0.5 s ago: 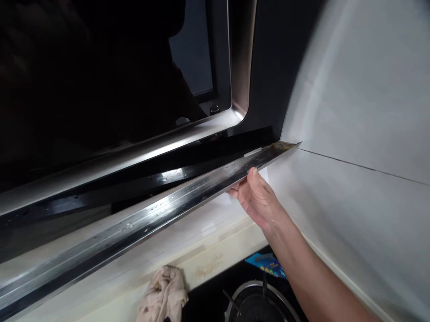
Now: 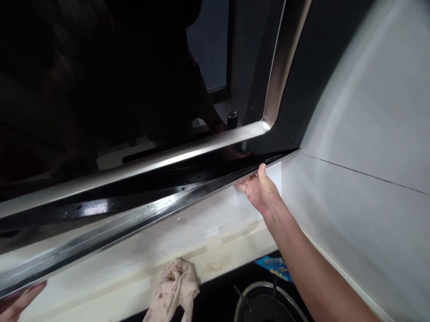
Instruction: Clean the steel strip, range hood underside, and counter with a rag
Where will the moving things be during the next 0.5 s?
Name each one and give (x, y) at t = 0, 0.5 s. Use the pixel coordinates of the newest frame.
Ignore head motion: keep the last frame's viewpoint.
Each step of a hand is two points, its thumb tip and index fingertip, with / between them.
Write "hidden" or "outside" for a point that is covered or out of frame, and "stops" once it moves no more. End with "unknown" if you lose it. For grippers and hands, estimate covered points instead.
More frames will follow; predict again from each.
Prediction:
long steel grease tray strip: (148, 216) (121, 229)
right hand: (263, 162)/(251, 167) (245, 170)/(246, 174)

